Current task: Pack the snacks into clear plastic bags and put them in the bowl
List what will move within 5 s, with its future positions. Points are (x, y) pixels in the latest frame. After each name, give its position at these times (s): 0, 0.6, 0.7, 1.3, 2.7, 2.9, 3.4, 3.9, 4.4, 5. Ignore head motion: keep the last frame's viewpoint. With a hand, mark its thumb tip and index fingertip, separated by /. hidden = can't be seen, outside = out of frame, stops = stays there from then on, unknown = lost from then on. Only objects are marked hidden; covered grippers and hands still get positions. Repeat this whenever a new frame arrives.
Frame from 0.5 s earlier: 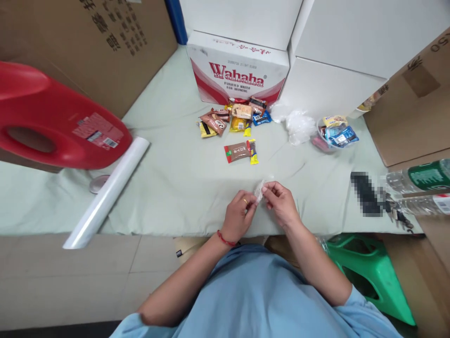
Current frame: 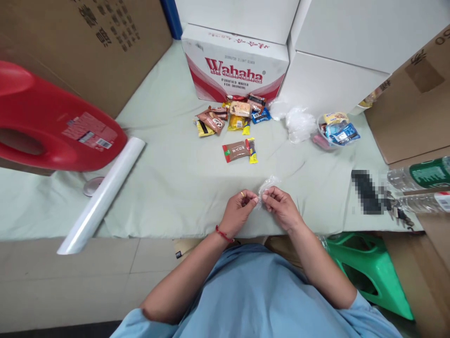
clear plastic bag: (268, 188) (259, 186) (259, 188) (249, 183) (250, 186) (248, 186) (254, 179) (250, 188) (264, 183) (250, 192)
left hand: (260, 199)/(257, 202) (250, 193)/(245, 196) (249, 193)/(245, 196) (245, 192)/(242, 195) (245, 193)/(245, 193) (242, 190)/(240, 191) (216, 182)/(213, 180) (232, 203)/(237, 202) (243, 201)/(239, 197) (219, 202)/(214, 196)
right hand: (262, 195)/(264, 198) (280, 186)/(272, 186) (270, 187)/(270, 185) (251, 191)/(251, 183) (260, 201)/(267, 182) (260, 197)/(263, 189) (283, 191)/(284, 189) (272, 164)/(266, 186) (245, 183)/(256, 191) (276, 204)/(278, 197)

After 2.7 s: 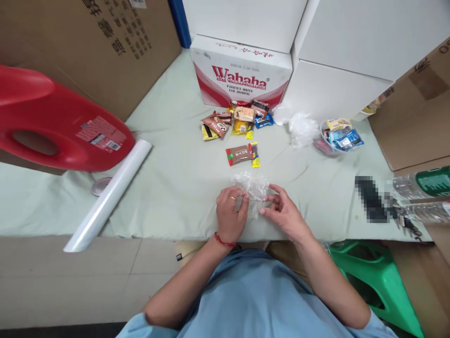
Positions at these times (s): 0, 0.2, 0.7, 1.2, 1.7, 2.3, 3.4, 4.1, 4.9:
clear plastic bag: (252, 190) (251, 190) (257, 183) (254, 192) (268, 186) (253, 197) (247, 200) (253, 195) (257, 198)
left hand: (247, 196)/(247, 196) (244, 193)/(243, 195) (219, 185)/(216, 183) (234, 206)/(239, 205) (245, 205)/(241, 200) (221, 205)/(216, 199) (210, 181)/(215, 190) (234, 203)/(231, 183) (220, 190)/(226, 181)
right hand: (262, 205)/(269, 186) (262, 201)/(265, 193) (285, 195)/(286, 194) (275, 168)/(269, 190) (247, 186)/(258, 195) (278, 209)/(280, 201) (276, 178)/(274, 186) (288, 186)/(288, 193) (217, 263)/(207, 249)

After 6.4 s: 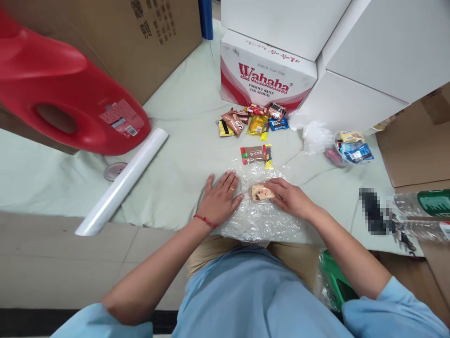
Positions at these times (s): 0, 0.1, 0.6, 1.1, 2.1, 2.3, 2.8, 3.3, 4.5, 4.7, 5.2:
yellow-ended candy bar: (269, 156) (269, 156) (269, 156) (269, 156) (294, 136) (300, 132) (255, 195) (253, 195) (257, 194) (259, 195) (265, 195)
left hand: (242, 195)/(241, 177) (242, 195)/(241, 177) (242, 195)/(241, 177) (242, 195)/(242, 177) (241, 194)/(241, 176) (242, 194)/(241, 177) (241, 195)/(241, 177) (241, 194)/(241, 177) (231, 192)/(233, 175) (225, 196)/(234, 184) (221, 226)/(229, 226)
right hand: (274, 197)/(263, 185) (273, 197)/(262, 186) (271, 180)/(270, 189) (272, 198)/(262, 185) unknown

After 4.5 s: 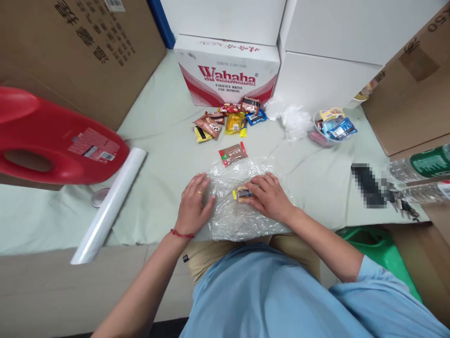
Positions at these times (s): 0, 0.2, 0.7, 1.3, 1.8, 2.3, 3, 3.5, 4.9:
clear plastic bag: (245, 201) (245, 201) (248, 197) (245, 183) (237, 184) (254, 182) (256, 192) (249, 191) (270, 192)
orange cracker packet: (244, 198) (244, 198) (244, 198) (244, 198) (244, 200) (248, 199) (253, 199) (242, 196) hidden
yellow-ended candy bar: (243, 192) (244, 193) (250, 191) (250, 191) (243, 193) (248, 190) (254, 190) (243, 191) (258, 189)
left hand: (214, 196)/(213, 179) (206, 201)/(211, 187) (210, 231)/(218, 229) (213, 188)/(213, 191) (207, 184)/(210, 185) (240, 202)/(250, 190) (242, 197)/(249, 189) (224, 193)/(229, 189) (244, 190)/(247, 190)
right hand: (246, 201)/(243, 188) (251, 199)/(248, 190) (285, 226)/(276, 224) (276, 184)/(273, 187) (248, 193)/(240, 192) (249, 192)/(241, 188) (248, 168)/(248, 167) (252, 204)/(237, 200) (247, 203)/(239, 204)

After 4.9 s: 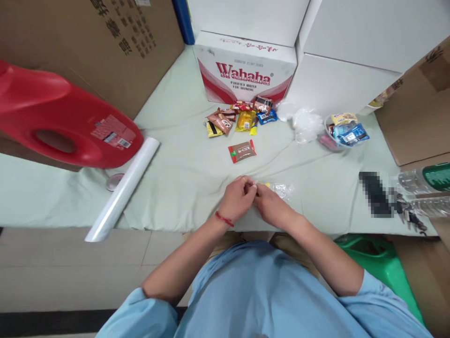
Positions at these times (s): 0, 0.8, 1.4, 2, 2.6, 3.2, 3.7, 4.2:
clear plastic bag: (276, 191) (267, 188) (243, 186) (258, 176) (337, 152) hidden hidden (339, 126)
orange cracker packet: hidden (256, 189) (243, 189) (258, 179) (339, 156) hidden hidden (340, 128)
yellow-ended candy bar: (264, 187) (258, 184) (243, 182) (259, 174) (336, 149) hidden hidden hidden
clear plastic bag: hidden hidden hidden hidden hidden hidden (317, 124) (294, 162)
left hand: (251, 186)/(254, 187) (259, 201)/(264, 187) (254, 216)/(261, 208) (238, 202)/(234, 186) (245, 197)/(247, 188) (221, 202)/(224, 196) (221, 205)/(224, 199) (223, 199)/(224, 194)
right hand: (253, 199)/(244, 200) (285, 191)/(286, 193) (249, 178)/(248, 179) (255, 183)/(253, 173) (347, 150)/(344, 137) (322, 123)/(322, 114) (320, 118)/(323, 117) (310, 162)/(309, 159)

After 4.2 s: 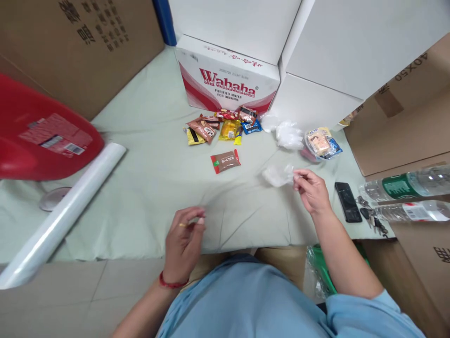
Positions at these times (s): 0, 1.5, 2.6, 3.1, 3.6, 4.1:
clear plastic bag: (278, 175) (248, 199) (236, 199) (239, 199) (242, 210) (232, 202)
left hand: (204, 217)/(206, 211) (236, 195)/(232, 202) (230, 201)/(237, 209) (210, 204)/(204, 204) (220, 214)/(223, 222) (202, 205)/(195, 203)
right hand: (294, 176)/(292, 173) (268, 195)/(265, 192) (245, 202)/(245, 199) (271, 196)/(272, 195) (261, 194)/(254, 176) (263, 181)/(265, 184)

